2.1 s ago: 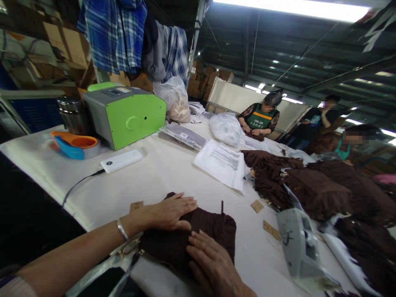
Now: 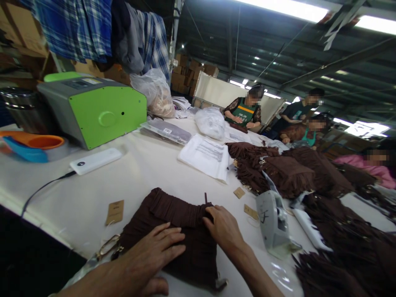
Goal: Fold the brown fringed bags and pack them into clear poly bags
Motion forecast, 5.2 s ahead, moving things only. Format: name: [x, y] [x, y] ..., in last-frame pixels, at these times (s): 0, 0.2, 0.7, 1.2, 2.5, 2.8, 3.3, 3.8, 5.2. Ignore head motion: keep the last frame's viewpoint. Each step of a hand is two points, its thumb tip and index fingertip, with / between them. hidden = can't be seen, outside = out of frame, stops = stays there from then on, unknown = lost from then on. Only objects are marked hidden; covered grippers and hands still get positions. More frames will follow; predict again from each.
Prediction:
left hand: outside/[187, 253] [170, 284]/[187, 250] [205, 213]/[204, 211] [198, 204]/[199, 206] [196, 202]/[198, 205] [198, 216]/[200, 210] [193, 207]/[197, 205] [206, 222]/[208, 214] [218, 258]/[211, 229]
right hand: [208, 217]/[206, 217] [208, 216]/[204, 219] [217, 221]/[211, 222] [214, 205]/[211, 208] [206, 205]/[203, 209] [215, 204]/[209, 205] [215, 206]/[211, 206] [215, 202]/[210, 198] [204, 191]/[205, 196]

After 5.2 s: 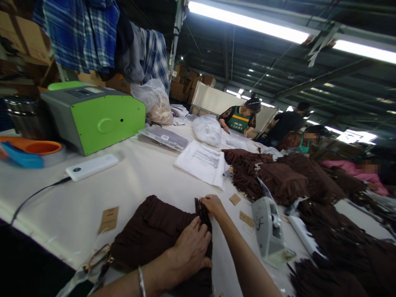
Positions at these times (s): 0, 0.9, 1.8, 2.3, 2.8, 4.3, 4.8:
left hand: [213, 267]/[206, 237] [195, 204]/[203, 200] [193, 243]/[194, 246] [189, 246]/[190, 248] [194, 244]/[195, 234] [195, 246]/[197, 247] [138, 282]/[164, 243]
right hand: [200, 198]/[201, 202] [205, 247]/[196, 209] [216, 217]/[211, 208] [204, 213]/[203, 207] [203, 211]/[204, 202] [213, 249]/[205, 239] [185, 295]/[198, 241]

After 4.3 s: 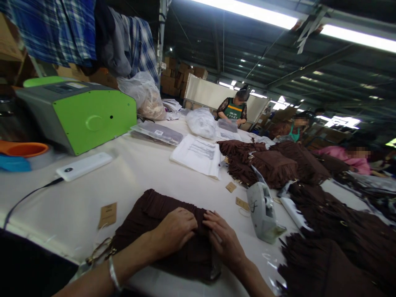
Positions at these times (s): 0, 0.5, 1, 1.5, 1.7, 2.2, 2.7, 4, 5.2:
brown fringed bag: [171, 233] [170, 231] [189, 211] [186, 209] [185, 212] [190, 214] [188, 211] [186, 219] hidden
left hand: [194, 232]/[196, 232] [142, 268]/[164, 232] [180, 233]/[188, 210] [176, 199]/[181, 186] [167, 198]/[174, 189] [131, 239]/[138, 224] [132, 242]/[141, 224] [168, 289]/[164, 278] [115, 202]/[113, 201]
right hand: [212, 232]/[203, 224] [187, 275]/[197, 226] [215, 213]/[215, 194] [197, 211]/[199, 192] [197, 212]/[200, 191] [148, 225]/[141, 212] [158, 220]/[159, 220] [160, 258]/[154, 255] unknown

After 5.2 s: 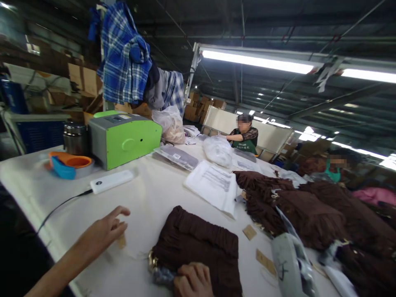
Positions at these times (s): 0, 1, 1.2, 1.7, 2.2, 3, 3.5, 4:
left hand: [128, 223]/[127, 220] [170, 217]/[167, 222] [177, 215]/[178, 213] [183, 234]/[185, 213] [183, 245]/[189, 221] [186, 262]/[196, 232] [183, 289]/[196, 248] [181, 285]/[194, 245]

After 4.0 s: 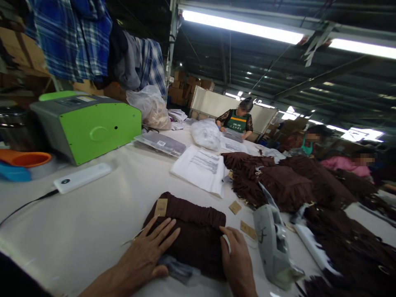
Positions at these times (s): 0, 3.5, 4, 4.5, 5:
brown fringed bag: [186, 233] [184, 177] stops
small clear plastic packet: hidden outside [203, 286] [192, 260] [191, 229]
left hand: [169, 269]/[180, 231] outside [194, 274]/[192, 274] [183, 253]/[185, 229] [174, 216]/[179, 204]
right hand: [222, 238]/[219, 230] outside [226, 285]/[216, 291] [210, 251]/[210, 234] [207, 223]/[201, 214]

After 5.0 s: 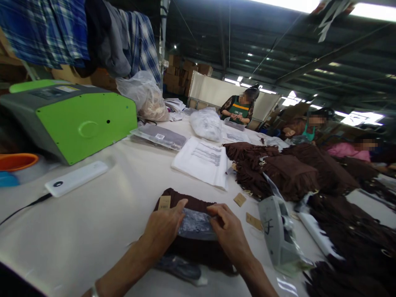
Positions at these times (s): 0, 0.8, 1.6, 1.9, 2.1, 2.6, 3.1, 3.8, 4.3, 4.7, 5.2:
small clear plastic packet: [197, 225] [188, 213] stops
clear poly bag with printed text: [202, 163] [202, 163] [199, 157] [198, 157] [198, 156] [198, 156] [199, 156] stops
left hand: [178, 215]/[184, 201] [191, 173]/[194, 172] [197, 173]/[196, 176] [199, 171]/[199, 174] [199, 171]/[199, 172] [198, 170]/[199, 171] [200, 169]/[202, 172] [198, 167]/[198, 170] [201, 165]/[198, 167] [199, 164]/[196, 162] [198, 165]/[200, 163]
right hand: [214, 221]/[207, 212] [207, 185]/[203, 180] [205, 176]/[204, 178] [203, 175]/[206, 175] [206, 173]/[203, 176] [206, 174]/[204, 177] [205, 174]/[204, 176] [206, 172]/[205, 175] [207, 168]/[207, 171] [212, 164]/[214, 166] [214, 165]/[217, 168]

